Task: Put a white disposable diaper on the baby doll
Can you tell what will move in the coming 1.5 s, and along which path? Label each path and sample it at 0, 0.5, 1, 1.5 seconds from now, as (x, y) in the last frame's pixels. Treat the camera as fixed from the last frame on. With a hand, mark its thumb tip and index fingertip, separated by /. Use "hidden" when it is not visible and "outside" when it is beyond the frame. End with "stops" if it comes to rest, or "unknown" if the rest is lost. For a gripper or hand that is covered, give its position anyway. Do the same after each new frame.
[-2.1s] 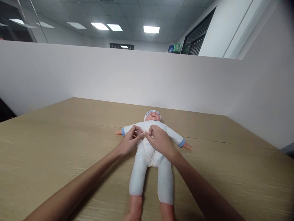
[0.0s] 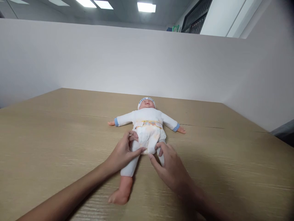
left hand: (145, 148)/(137, 140) (142, 144)/(140, 144) (142, 140)/(137, 146) (126, 134)/(126, 133)
right hand: (153, 154)/(155, 153) (157, 149)/(156, 151) (156, 146)/(158, 148) (171, 141)/(169, 138)

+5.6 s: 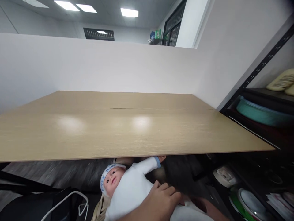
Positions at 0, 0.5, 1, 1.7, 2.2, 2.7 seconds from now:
baby doll in white outfit: (136, 196) (135, 200) (134, 197) (126, 207) (151, 170) (144, 148)
left hand: (178, 217)/(178, 205) outside/(182, 220) (154, 202)/(158, 196) unknown

